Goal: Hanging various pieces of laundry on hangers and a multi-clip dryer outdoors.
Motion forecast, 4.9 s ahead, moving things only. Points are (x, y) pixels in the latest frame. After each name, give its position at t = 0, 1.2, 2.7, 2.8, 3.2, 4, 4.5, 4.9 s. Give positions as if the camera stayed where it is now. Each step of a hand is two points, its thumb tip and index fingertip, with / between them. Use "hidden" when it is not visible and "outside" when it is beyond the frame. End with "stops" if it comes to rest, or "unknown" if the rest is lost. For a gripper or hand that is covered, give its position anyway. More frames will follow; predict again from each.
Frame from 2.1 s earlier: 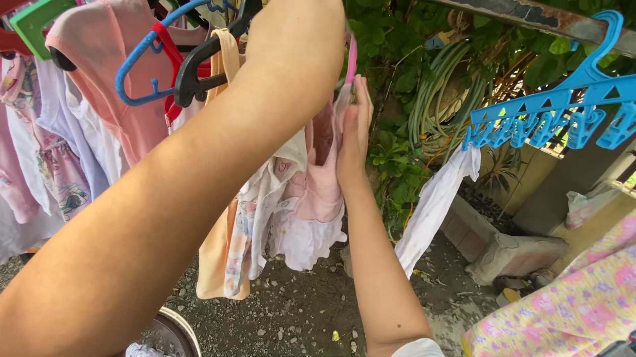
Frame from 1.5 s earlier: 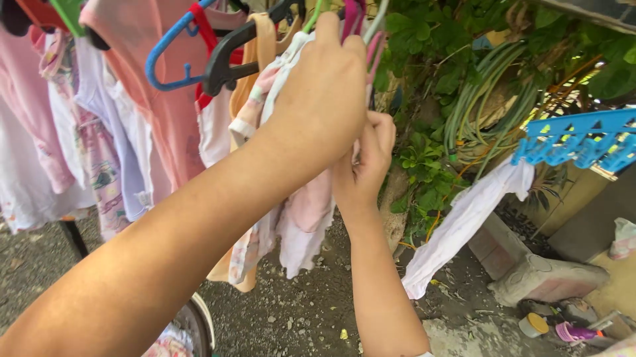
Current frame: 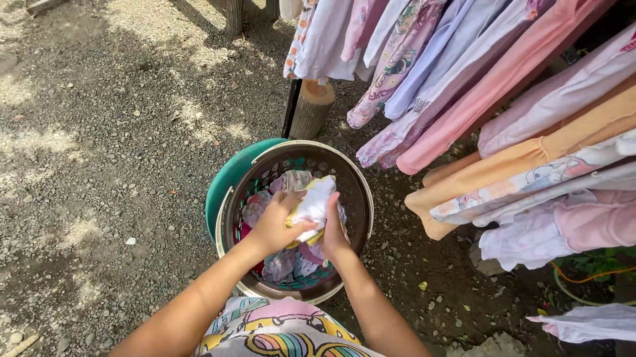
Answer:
yellow and white dress: (313, 208) (307, 206) (282, 150) (303, 142) (312, 129) (330, 169) (323, 173) (297, 198)
black plastic hanger: hidden hidden hidden hidden hidden outside (286, 30) (329, 40)
left hand: (308, 221)/(301, 195) (306, 155)/(307, 151) (243, 32)/(225, 10) outside unknown
right hand: (338, 197)/(310, 192) (319, 163)/(327, 126) (371, 68)/(356, 56) (360, 51)/(340, 45) (339, 67)/(340, 66) (406, 35)/(381, 42) (385, 31)/(396, 36) (405, 101)/(409, 104)

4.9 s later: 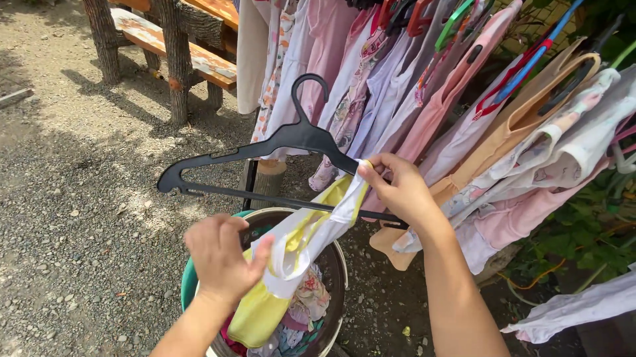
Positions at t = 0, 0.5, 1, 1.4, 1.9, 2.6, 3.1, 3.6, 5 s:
yellow and white dress: (293, 260) (337, 281) (370, 298) (374, 308) (364, 315) (380, 295) (433, 327) (618, 257) (614, 267)
black plastic hanger: (298, 141) (365, 220) (388, 248) (410, 274) (390, 296) (410, 251) (495, 300) outside outside
left hand: (271, 234)/(246, 219) (265, 223)/(277, 231) (324, 229)/(329, 238) (310, 255)/(309, 253) (308, 245)/(294, 243) (380, 252)/(384, 240) (374, 281)/(401, 264) outside (481, 337)/(490, 313)
right hand: (358, 173)/(361, 174) (422, 266)/(422, 263) (453, 278)/(449, 274) (474, 300)/(473, 296) (463, 322)/(472, 313) (483, 289)/(480, 288) (486, 330)/(504, 321) outside/(623, 222) (439, 297)/(454, 281)

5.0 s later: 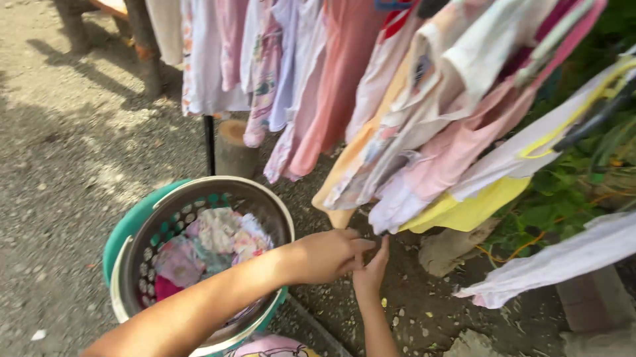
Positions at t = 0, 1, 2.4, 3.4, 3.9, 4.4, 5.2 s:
white baby bib: hidden hidden hidden (338, 271) outside outside outside
left hand: (355, 273)/(368, 250) (372, 319)/(389, 282) (219, 312)/(215, 321) (342, 267)/(353, 245) outside unknown
right hand: (358, 249)/(376, 234) (423, 290)/(427, 276) (234, 323)/(240, 295) (361, 271)/(364, 264) outside outside outside

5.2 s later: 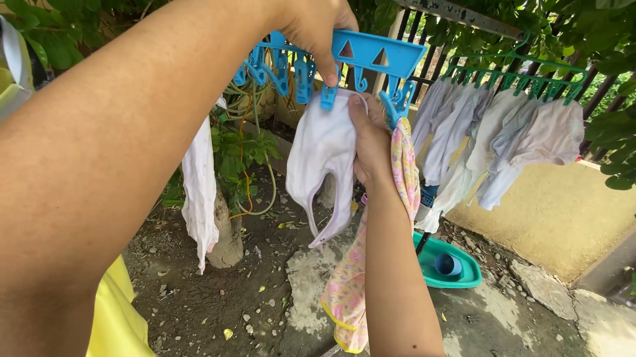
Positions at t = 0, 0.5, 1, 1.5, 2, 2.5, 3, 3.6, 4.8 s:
white baby bib: (323, 159) (309, 166) (292, 170) (334, 227) stops
left hand: (327, 86)/(341, 56) (337, 81)/(339, 64) (325, 90)/(339, 41) outside outside outside unknown
right hand: (353, 97)/(342, 97) (341, 107)/(336, 109) (339, 107)/(339, 102) (193, 340)/(193, 336) outside outside unknown

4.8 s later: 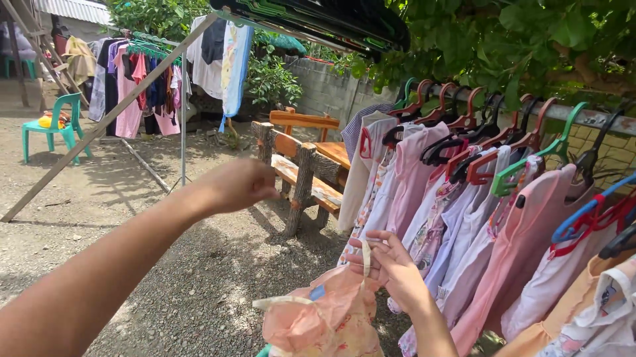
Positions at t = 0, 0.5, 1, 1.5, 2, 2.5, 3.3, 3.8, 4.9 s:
peach floral dress: (323, 322) (333, 274) (344, 252) (389, 321) (345, 347) outside outside outside outside
black plastic hanger: hidden hidden (369, 6) (318, 182) (381, 193) (574, 284) outside outside outside
left hand: (278, 195)/(265, 190) outside outside (260, 201)/(256, 194) (324, 267)/(320, 259) outside outside outside outside
right hand: (377, 245)/(367, 236) (365, 215)/(362, 204) (405, 148)/(406, 134) (394, 213)/(392, 201) (447, 240)/(448, 243) outside outside outside unknown

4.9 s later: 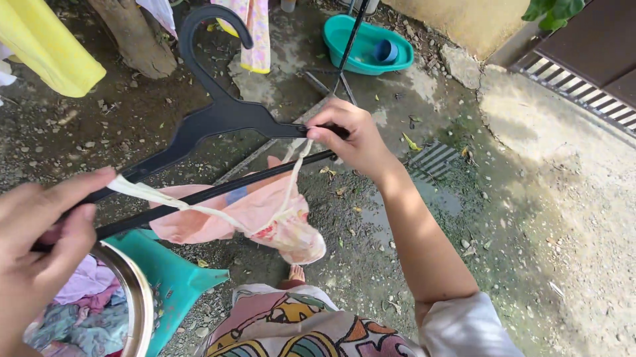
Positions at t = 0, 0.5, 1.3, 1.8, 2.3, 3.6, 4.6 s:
yellow and white dress: (50, 50) (50, 50) (50, 50) (50, 50) (50, 50) (50, 50) outside
peach floral dress: (248, 213) (153, 204) (165, 173) (156, 99) outside hidden hidden
black plastic hanger: (219, 121) (65, 94) (120, 73) (123, 6) outside hidden hidden
pink dress with pale skirt: (20, 25) (20, 25) (20, 25) (20, 25) (20, 25) (20, 25) outside
left hand: (92, 208)/(103, 172) (18, 240)/outside (95, 177)/(73, 147) (75, 78)/(71, 56) outside outside unknown
right hand: (310, 132)/(309, 126) outside outside outside outside outside outside

